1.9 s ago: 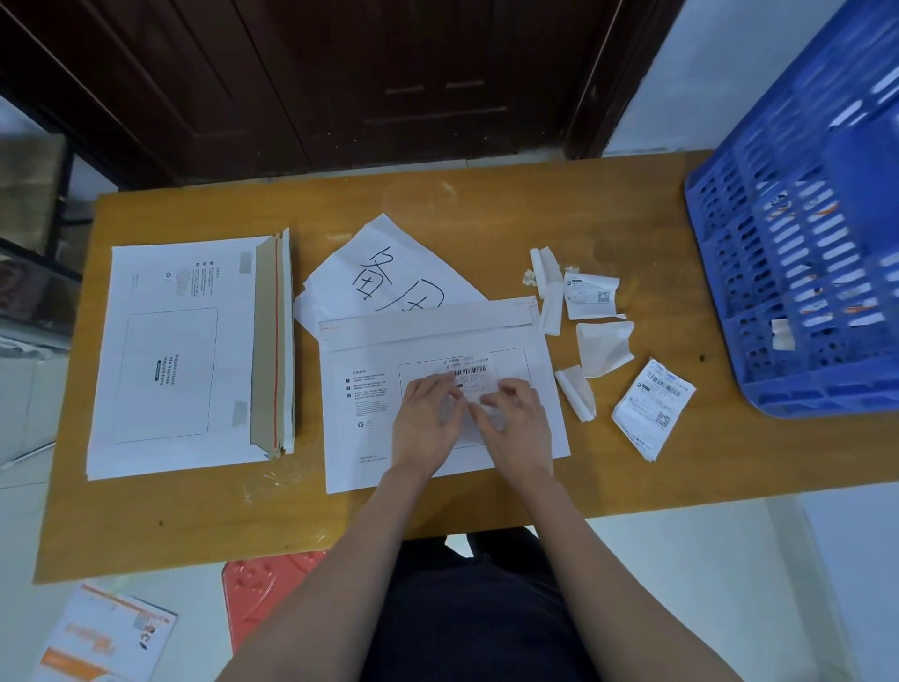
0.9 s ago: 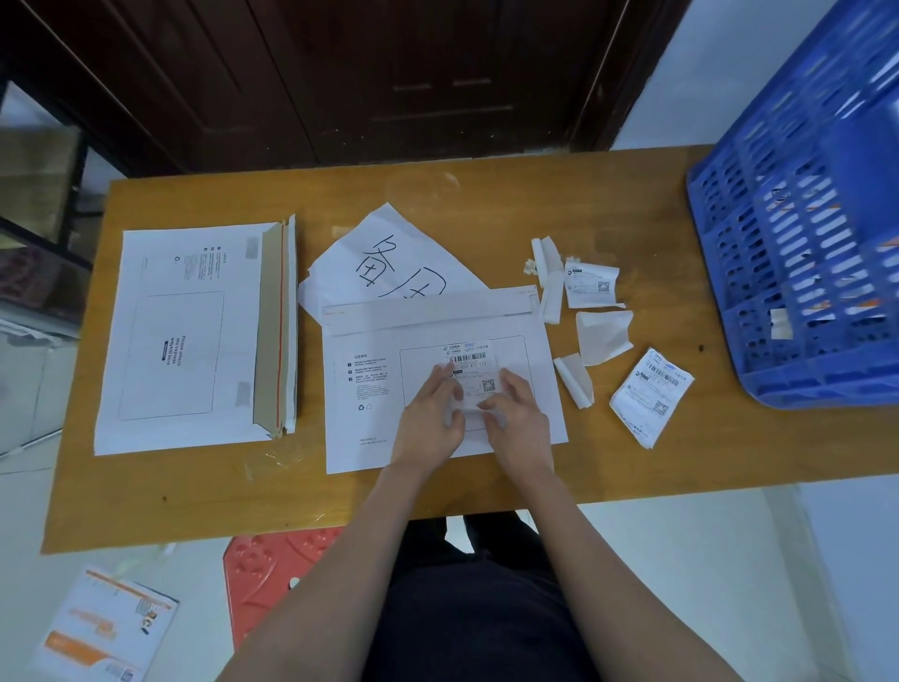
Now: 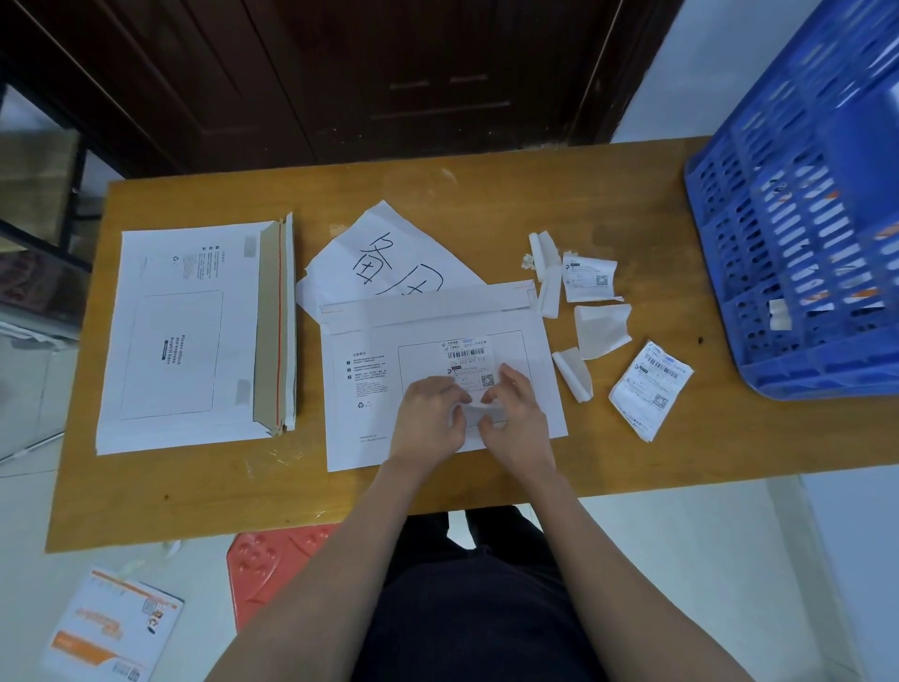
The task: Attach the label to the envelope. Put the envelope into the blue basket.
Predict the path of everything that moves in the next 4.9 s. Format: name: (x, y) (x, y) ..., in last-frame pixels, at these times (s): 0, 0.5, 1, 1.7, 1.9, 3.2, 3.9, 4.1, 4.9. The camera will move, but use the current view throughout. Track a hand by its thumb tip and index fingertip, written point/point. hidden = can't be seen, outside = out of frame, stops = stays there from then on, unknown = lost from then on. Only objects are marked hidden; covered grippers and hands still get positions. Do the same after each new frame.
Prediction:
white and orange express envelope: (441, 373) (441, 373) (441, 373) (441, 373) (441, 373) (453, 371) (479, 330) (457, 294) (444, 341)
left hand: (451, 412)/(465, 406) (470, 438)/(472, 432) (467, 440)/(466, 442) (450, 426)/(453, 416) (450, 408)/(454, 389) (507, 308)/(461, 294) (513, 239)/(503, 249) (483, 205)/(479, 208) (353, 293)/(348, 296)
right hand: (486, 415)/(487, 400) (485, 414)/(493, 416) (498, 428)/(495, 405) (498, 388)/(502, 351) (491, 381)/(487, 353) (531, 336)/(522, 339) (502, 313)/(490, 351) (495, 301)/(469, 352) (549, 304)/(576, 294)

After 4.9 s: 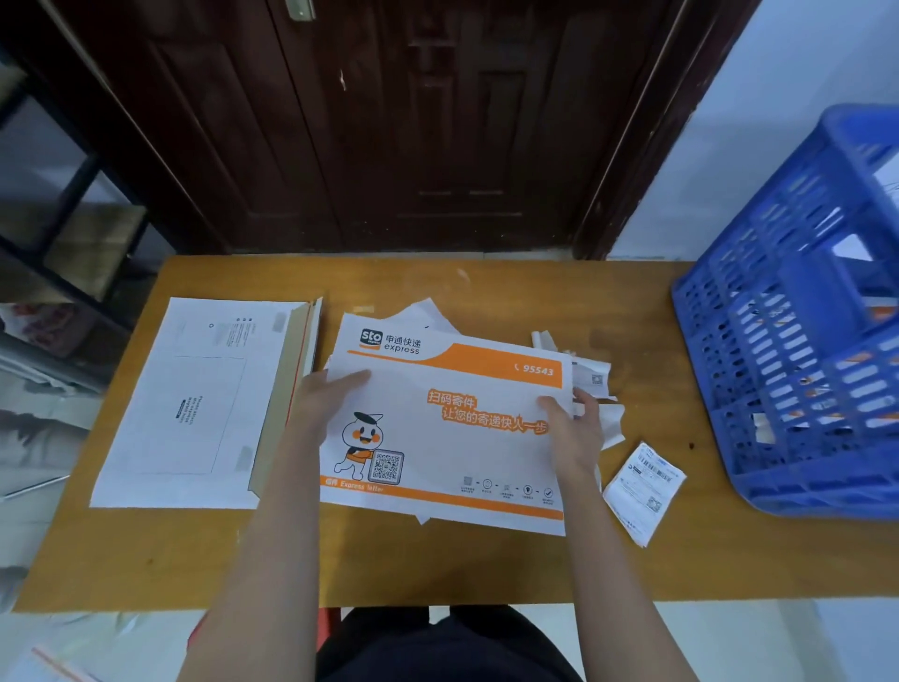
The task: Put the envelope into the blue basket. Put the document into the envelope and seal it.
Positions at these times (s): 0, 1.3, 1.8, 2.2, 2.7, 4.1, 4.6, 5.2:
white and orange express envelope: (447, 425) outside outside outside (874, 341) outside hidden hidden
right hand: (546, 399)/(572, 392) outside outside outside outside outside outside/(881, 194) (373, 416)/(389, 425)

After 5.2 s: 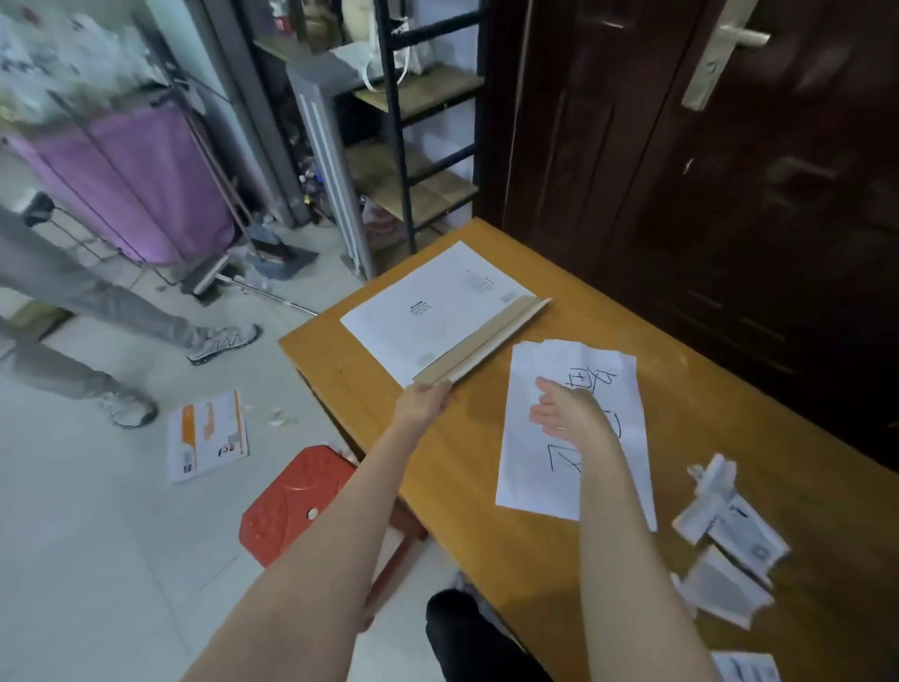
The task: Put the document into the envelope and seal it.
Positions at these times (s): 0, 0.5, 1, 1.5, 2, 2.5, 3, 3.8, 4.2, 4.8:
white express envelope with brown flap: (441, 312) (441, 312) (438, 319) (446, 313) (484, 309) (519, 376) (523, 378) (543, 394) (550, 366) (546, 351)
left hand: (448, 385)/(448, 407) (437, 309)/(432, 315) (427, 304)/(395, 280) (437, 294)/(395, 271) (477, 285)/(433, 253) (558, 381)/(542, 324) (569, 391)/(587, 374) (562, 366)/(590, 370) (571, 342)/(596, 355) (550, 330)/(586, 309)
right hand: (534, 382)/(536, 404) (513, 351)/(511, 363) (480, 341)/(486, 349) (511, 335)/(507, 332) (565, 342)/(561, 336) (591, 427)/(588, 414) (595, 424)/(594, 410) (588, 415)/(610, 419) (560, 332)/(547, 328) (544, 356)/(527, 355)

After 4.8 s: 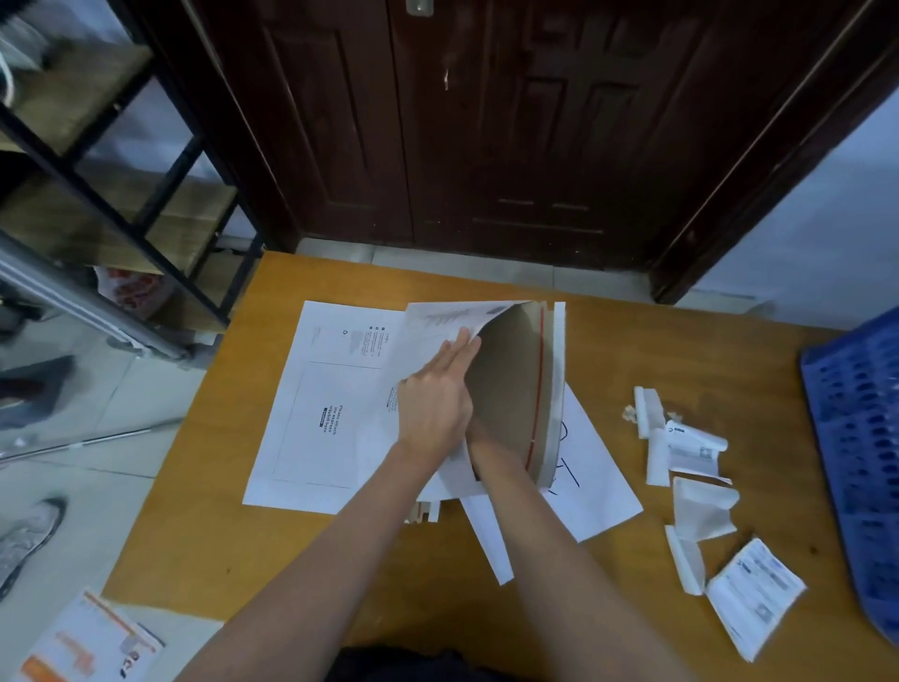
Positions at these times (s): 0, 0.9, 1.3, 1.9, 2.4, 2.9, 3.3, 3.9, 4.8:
white express envelope with brown flap: (452, 397) (434, 411) (436, 413) (439, 417) (438, 418) (460, 417) (462, 415) (462, 416) (476, 419)
white sheet with handwritten characters: (579, 464) (558, 457) (599, 440) (599, 446) (584, 447) (576, 426) (555, 420) (541, 425) (528, 432)
left hand: (453, 389)/(479, 349) (459, 392)/(470, 351) (462, 397)/(474, 354) (461, 405)/(481, 362) (467, 404)/(484, 358) (484, 411)/(509, 362) (481, 406)/(508, 353) (487, 403)/(512, 353) (513, 395)/(522, 345)
right hand: (458, 412)/(440, 418) (572, 485)/(605, 459) (648, 438)/(660, 425) (637, 429)/(639, 437) (634, 439)/(643, 432) (620, 399)/(613, 414) (555, 433)/(575, 413) (527, 447)/(533, 431) (504, 426)/(500, 440)

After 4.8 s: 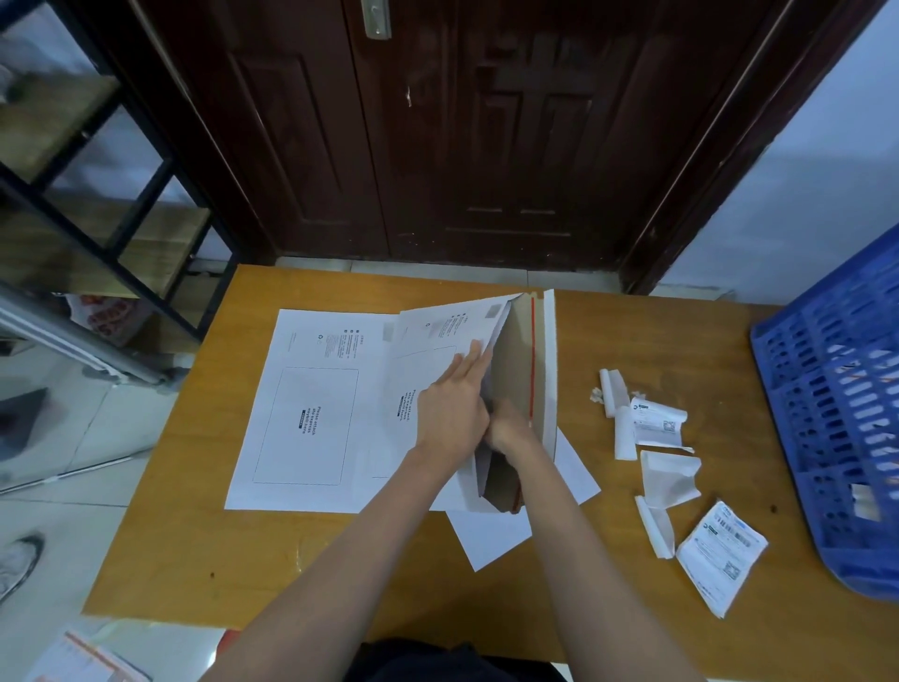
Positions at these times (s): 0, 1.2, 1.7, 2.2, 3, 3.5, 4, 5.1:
white express envelope with brown flap: (447, 404) (510, 442) (496, 454) (499, 463) (499, 460) (484, 462) stops
left hand: (480, 379)/(485, 331) (448, 389)/(413, 356) (423, 425)/(426, 416) (426, 434)/(429, 419) (430, 391)/(420, 403) (413, 389)/(408, 396) (414, 391)/(400, 399) (429, 404)/(385, 392)
right hand: (474, 410)/(471, 423) (590, 381)/(567, 352) (499, 403)/(498, 372) (463, 397)/(438, 386) (458, 406)/(450, 384) (557, 447)/(567, 419) (532, 424)/(552, 398) (516, 422)/(522, 397)

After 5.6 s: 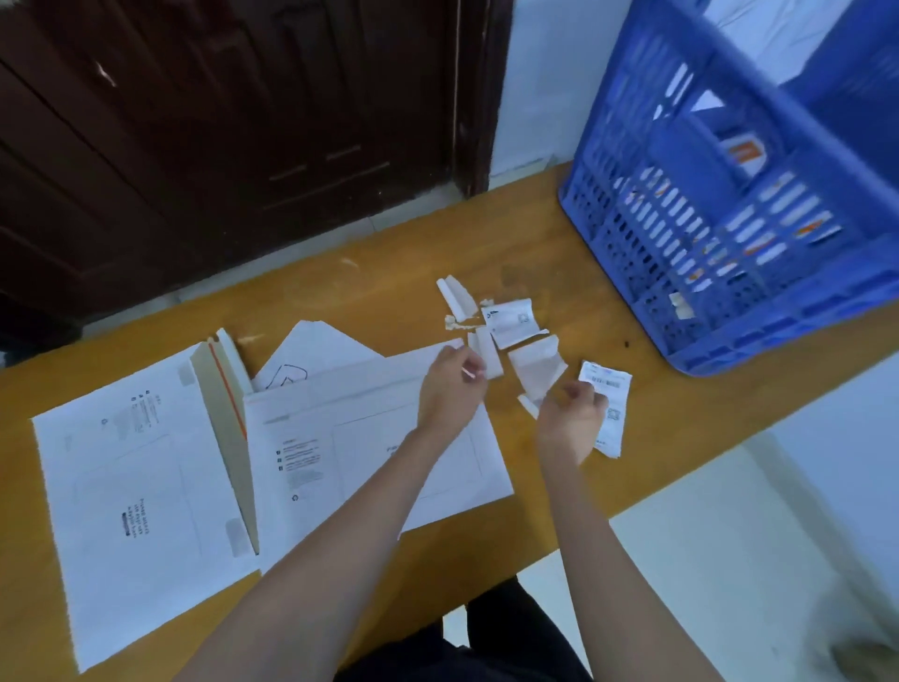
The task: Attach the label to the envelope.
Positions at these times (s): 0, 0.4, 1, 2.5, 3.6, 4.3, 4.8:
white barcode shipping label: (605, 406) (616, 403) (586, 400) (473, 368) (442, 379) (435, 401) (432, 392)
left hand: (479, 374)/(485, 369) (554, 411)/(565, 418) (541, 372)/(546, 377) (453, 363)/(459, 372) (431, 370)/(442, 388) (433, 367)/(426, 402) (415, 365)/(399, 389)
right hand: (555, 403)/(564, 388) (589, 423)/(586, 408) (550, 381)/(554, 375) (466, 370)/(465, 377) (448, 376)/(442, 380) (429, 389)/(430, 400) (418, 367)/(423, 370)

